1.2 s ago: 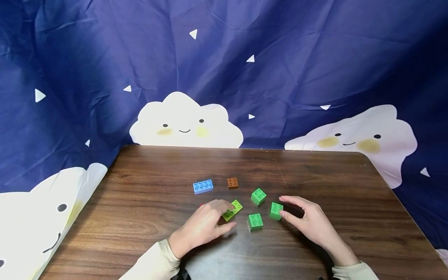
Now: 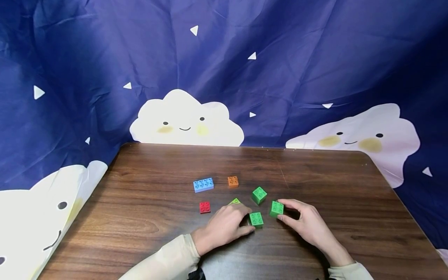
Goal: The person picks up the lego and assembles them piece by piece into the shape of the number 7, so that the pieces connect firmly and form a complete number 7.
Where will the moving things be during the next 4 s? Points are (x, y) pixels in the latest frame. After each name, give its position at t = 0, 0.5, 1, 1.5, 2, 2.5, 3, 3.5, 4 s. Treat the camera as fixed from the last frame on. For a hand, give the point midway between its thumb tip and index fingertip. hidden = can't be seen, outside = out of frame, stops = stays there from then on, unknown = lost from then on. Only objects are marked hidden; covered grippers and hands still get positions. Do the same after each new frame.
green square brick: (277, 209) (275, 209) (273, 210) (270, 212) (266, 214) (261, 215) (259, 215) stops
right hand: (283, 208) (281, 208) (279, 209) (276, 210) (272, 212) (267, 213) (264, 214) stops

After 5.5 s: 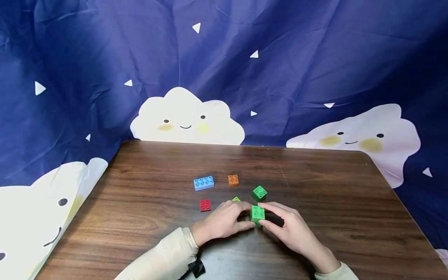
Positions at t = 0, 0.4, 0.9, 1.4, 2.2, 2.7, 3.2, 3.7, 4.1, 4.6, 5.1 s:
green square brick: (260, 193) (260, 193) (260, 193) (260, 193) (261, 195) (266, 197) (266, 199) (262, 206) stops
right hand: (263, 213) (268, 211) (272, 193) (268, 193) (268, 193) (273, 194) (274, 198) (269, 205) (268, 207) (265, 206) (263, 206)

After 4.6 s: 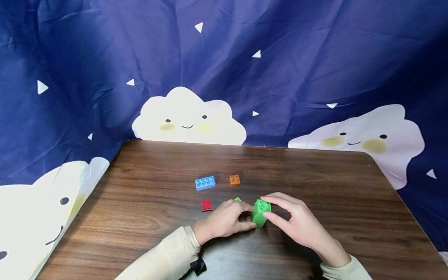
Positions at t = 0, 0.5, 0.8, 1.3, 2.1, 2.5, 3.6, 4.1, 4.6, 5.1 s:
left hand: (262, 219) (262, 220) (262, 220) (261, 220) (255, 217) (248, 210) (237, 209) (235, 205) (236, 200) (238, 197)

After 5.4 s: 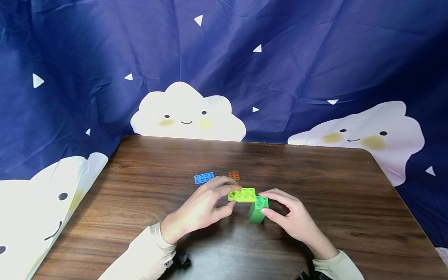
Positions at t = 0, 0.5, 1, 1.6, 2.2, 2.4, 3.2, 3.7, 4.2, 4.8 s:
lime green long brick: (242, 195) (250, 199) (254, 200) stops
left hand: (243, 196) (251, 200) (255, 202) (258, 203) (257, 201) (256, 201) (256, 203) (253, 199) (235, 200) (213, 200)

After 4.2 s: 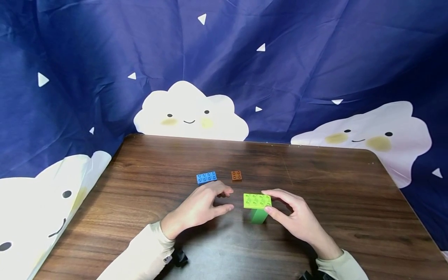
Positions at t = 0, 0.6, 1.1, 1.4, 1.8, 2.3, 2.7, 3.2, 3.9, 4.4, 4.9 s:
red square brick: (206, 199) (206, 199) (208, 201) (207, 201) (211, 200) (219, 200) (227, 198) (234, 198) stops
left hand: (237, 200) (215, 200) (213, 202) (212, 203) (217, 203) (226, 204) (235, 202) (241, 202) (246, 204) stops

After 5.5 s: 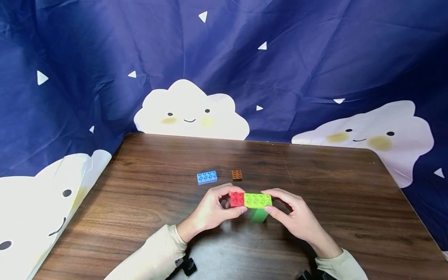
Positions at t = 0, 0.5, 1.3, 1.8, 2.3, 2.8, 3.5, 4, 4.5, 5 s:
red square brick: (237, 199) (234, 201) (233, 204) (232, 208) (231, 208) (231, 209) (231, 209) (231, 208) (234, 205) (235, 203)
blue long brick: (207, 177) (207, 177) (207, 177) (207, 177) (207, 177) (207, 178) (216, 173) (238, 175) (251, 176) (256, 185)
left hand: (250, 204) (248, 205) (246, 208) (246, 211) (244, 212) (243, 213) (244, 213) (245, 212) (247, 209) (249, 207)
right hand: (268, 201) (269, 198) (245, 171) (232, 169) (221, 173) (216, 177) (226, 173) (249, 175) (263, 177) (269, 187)

